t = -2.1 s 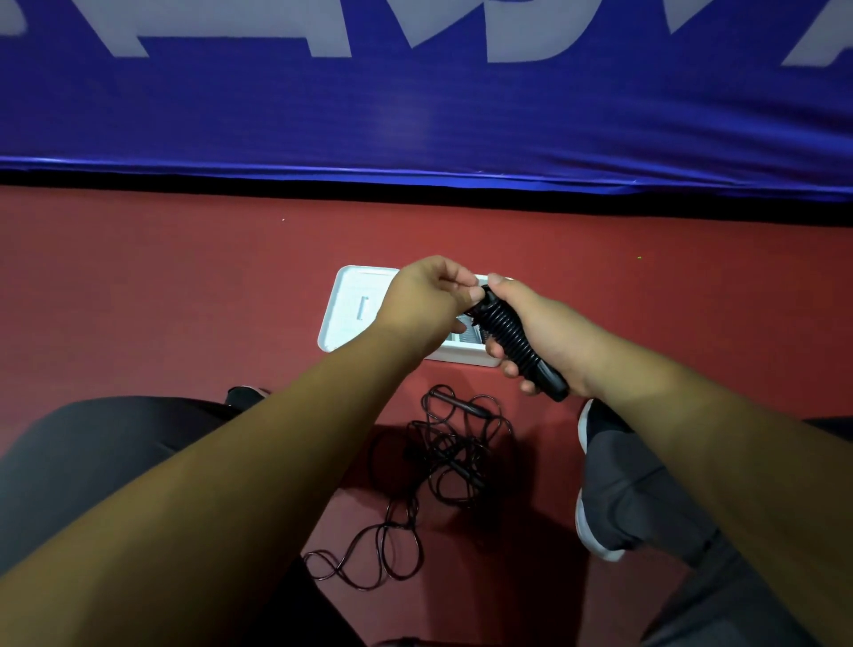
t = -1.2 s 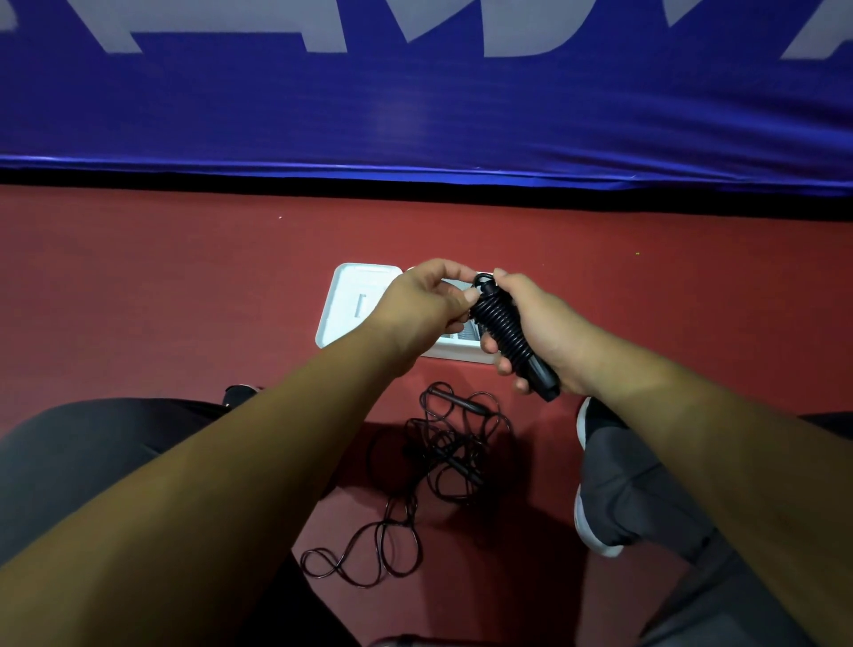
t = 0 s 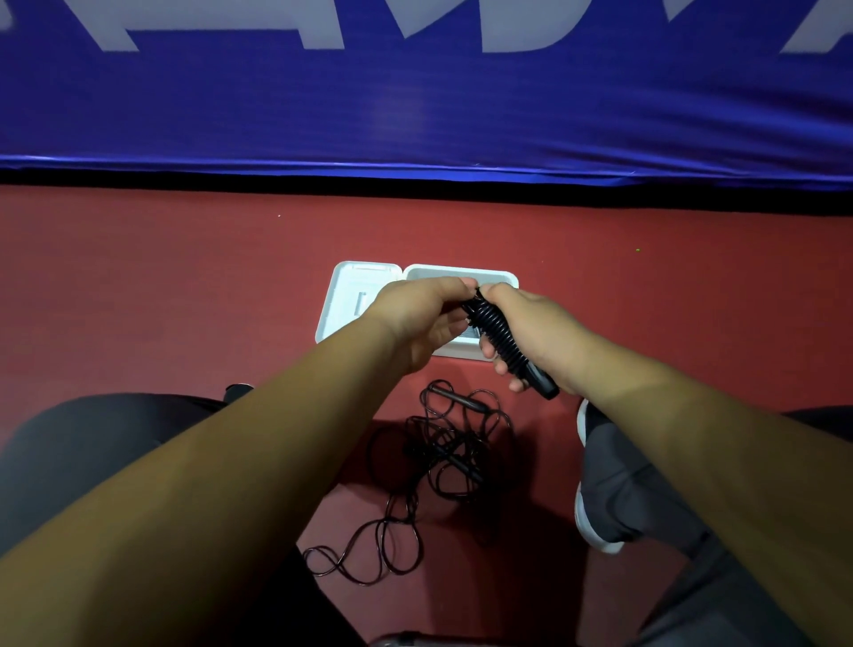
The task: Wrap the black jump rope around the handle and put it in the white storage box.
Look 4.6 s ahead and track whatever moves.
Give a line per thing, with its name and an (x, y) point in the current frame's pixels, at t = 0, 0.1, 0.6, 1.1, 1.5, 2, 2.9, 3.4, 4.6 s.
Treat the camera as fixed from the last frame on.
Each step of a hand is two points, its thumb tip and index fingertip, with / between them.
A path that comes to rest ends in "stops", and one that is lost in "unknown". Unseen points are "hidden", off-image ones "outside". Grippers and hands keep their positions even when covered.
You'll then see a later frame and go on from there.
coiled black jump rope: (508, 343) (506, 345) (506, 330) (506, 330) (507, 334) (512, 329) (505, 362) (499, 314) (448, 313)
left hand: (473, 289)/(472, 291) (472, 292)/(467, 296) (454, 281)/(465, 279) (457, 272)/(459, 282) (436, 304)/(446, 320) (447, 303)/(450, 316) (444, 333)/(447, 342) (434, 316)/(436, 322) (406, 314)/(417, 308)
right hand: (485, 286)/(472, 311) (483, 290)/(472, 314) (492, 273)/(476, 296) (480, 269)/(476, 283) (476, 321)/(490, 306) (480, 322)/(508, 315) (483, 367)/(501, 360) (487, 314)/(503, 318) (463, 314)/(462, 314)

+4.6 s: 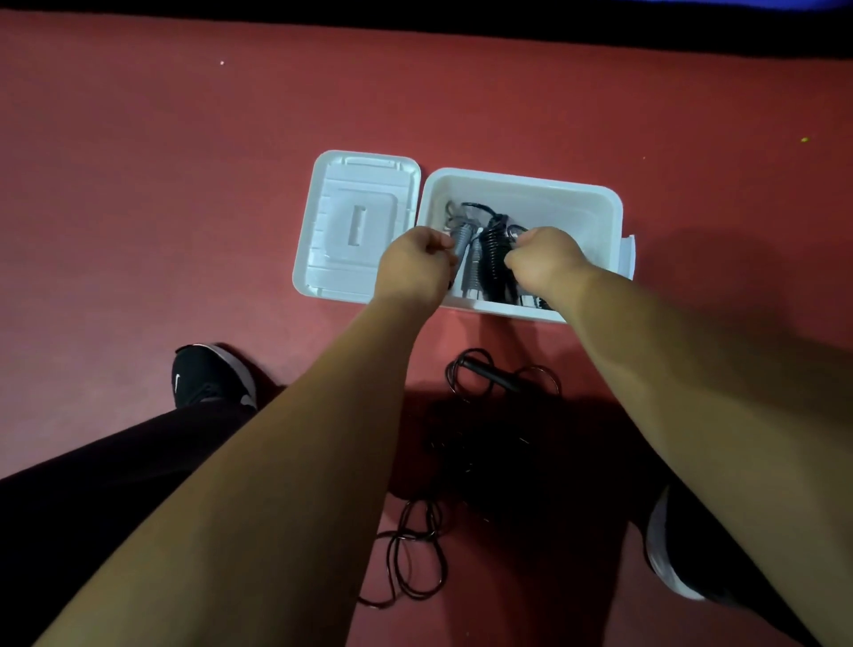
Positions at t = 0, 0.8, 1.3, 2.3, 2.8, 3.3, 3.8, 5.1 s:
black jump rope with long loose cord: (467, 434) (467, 434) (470, 409) (459, 416) (587, 429) (649, 377) (574, 301) (657, 254)
left hand: (432, 267)/(450, 255) (446, 372)/(453, 365) (451, 382)/(454, 372) (480, 355)/(490, 357) unknown
right hand: (522, 261)/(518, 257) (516, 358)/(506, 366) (504, 396)/(494, 367) (553, 405)/(545, 361) unknown

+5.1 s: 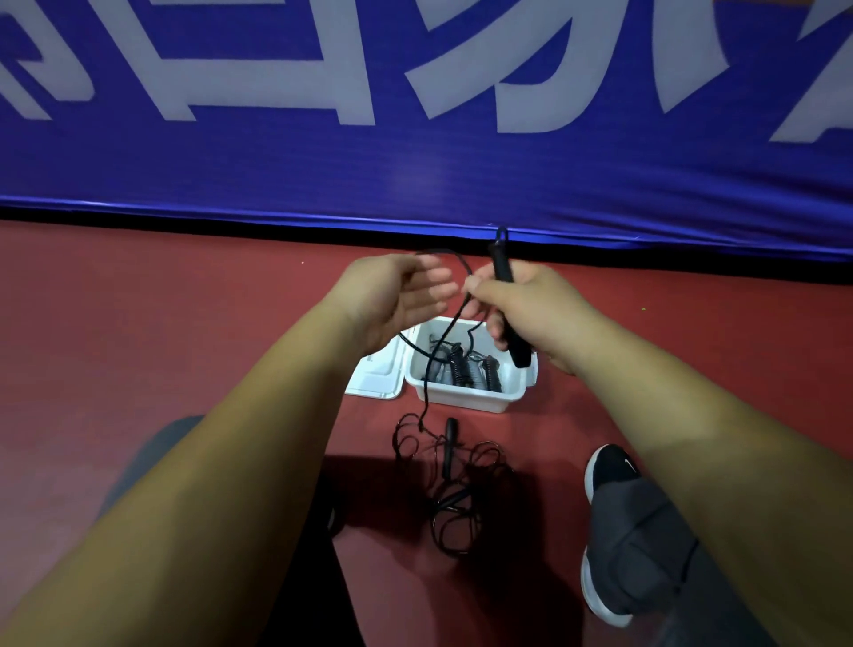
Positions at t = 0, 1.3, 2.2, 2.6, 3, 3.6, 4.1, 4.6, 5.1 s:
black jump rope with long loose cord: (477, 320) (498, 327) (495, 338) (508, 342) (519, 347) (532, 348) (525, 358) (500, 355) (513, 347)
left hand: (418, 267)/(440, 270) (470, 344)/(485, 337) (452, 289)/(462, 310) unknown
right hand: (469, 284)/(469, 291) (492, 274)/(482, 283) (491, 320)/(489, 333) unknown

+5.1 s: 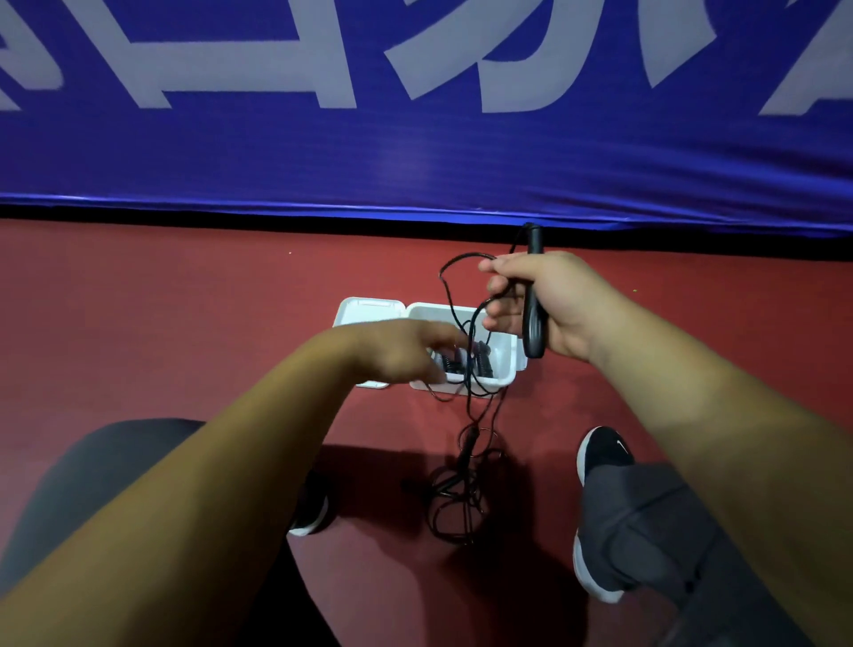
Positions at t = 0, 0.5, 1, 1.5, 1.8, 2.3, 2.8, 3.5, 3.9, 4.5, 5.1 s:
black jump rope with long loose cord: (496, 331) (495, 347) (478, 350) (458, 357) (471, 344) (455, 394) (476, 379) (474, 361) (455, 319) (461, 294) (449, 276)
left hand: (437, 379)/(466, 360) (449, 275)/(465, 282) (364, 223)/(380, 228) (338, 236)/(362, 238) (351, 224)/(372, 234) (376, 232)/(395, 230) (394, 310)/(408, 296) (435, 305)/(454, 307) (414, 279)/(434, 287) (421, 251)/(436, 257) (413, 239)/(422, 247)
right hand: (493, 267)/(479, 271) (489, 329)/(473, 322) (462, 344)/(454, 347) (447, 348)/(439, 359) (476, 303)/(466, 313) (451, 398)/(413, 389) (430, 369)/(429, 380) (429, 351)/(435, 356) (436, 346)/(472, 313) (457, 328)/(494, 279) (463, 285)/(470, 286)

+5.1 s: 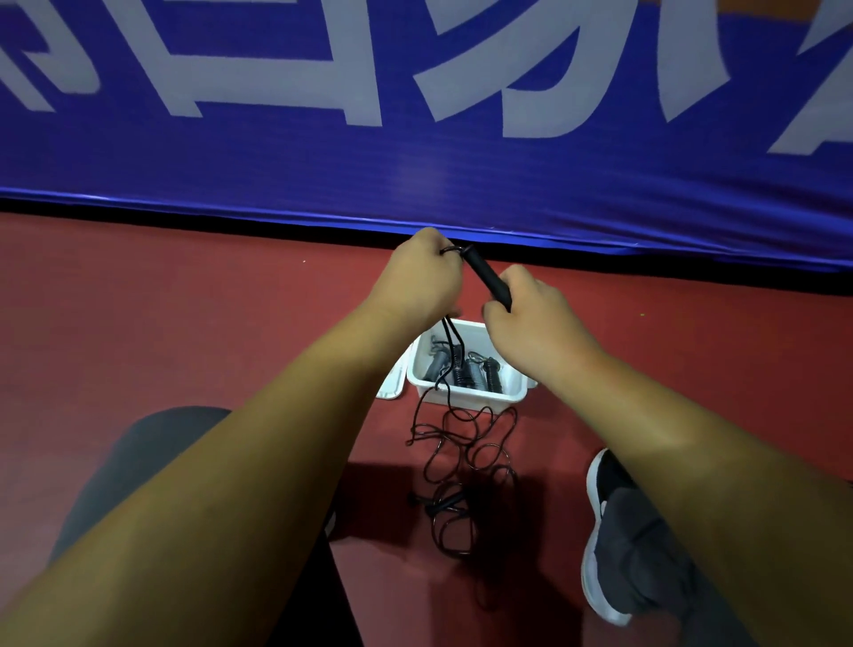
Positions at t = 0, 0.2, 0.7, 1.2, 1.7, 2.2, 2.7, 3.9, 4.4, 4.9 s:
black jump rope with long loose cord: (480, 291) (472, 284) (487, 262) (485, 256) (494, 264) (499, 274) (534, 243) (508, 269) (468, 369) (502, 325)
left hand: (448, 255)/(455, 262) (445, 249)/(449, 250) (452, 249)/(464, 252) (460, 209)/(468, 207) (474, 217)/(478, 218) (476, 219)/(478, 215) (467, 331)/(503, 322) (439, 285)/(443, 288) (485, 324)/(490, 305) (467, 343)/(482, 336)
right hand: (493, 300)/(499, 302) (488, 295)/(494, 303) (501, 274)/(502, 282) (478, 274)/(466, 266) (459, 294)/(466, 282) (459, 309)/(467, 300) (500, 263)/(488, 254) (501, 319)/(487, 308) (497, 420)/(467, 402) (522, 362)/(516, 361)

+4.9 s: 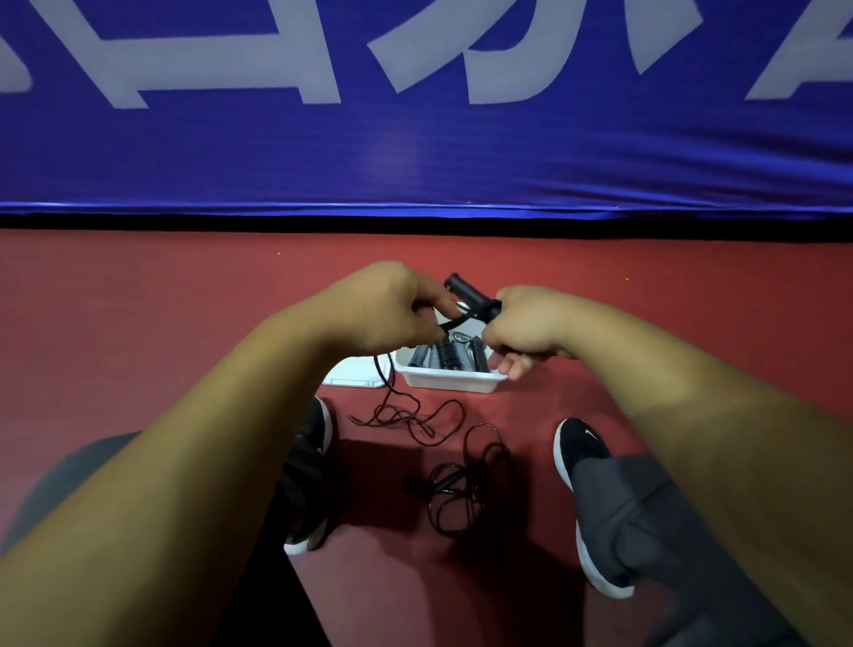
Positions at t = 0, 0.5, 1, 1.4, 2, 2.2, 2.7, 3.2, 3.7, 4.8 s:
black jump rope with long loose cord: (473, 307) (477, 244) (476, 239) (484, 233) (441, 268) (446, 262) (455, 260) (475, 263) (467, 255) (459, 253)
left hand: (436, 330)/(451, 321) (428, 253)/(434, 269) (432, 293)/(434, 310) (421, 275)/(410, 293) (451, 233)/(464, 255) (459, 226)/(464, 250) (460, 217)/(450, 259) (466, 246)/(471, 299) (437, 287)/(436, 326) (424, 307)/(434, 318)
right hand: (498, 343)/(493, 342) (472, 282)/(463, 271) (478, 279)/(463, 259) (483, 274)/(472, 255) (435, 322)/(418, 319) (436, 306)/(423, 302) (461, 309)/(452, 292) (486, 302)/(476, 303) (460, 298)/(459, 274) (464, 272)/(467, 270)

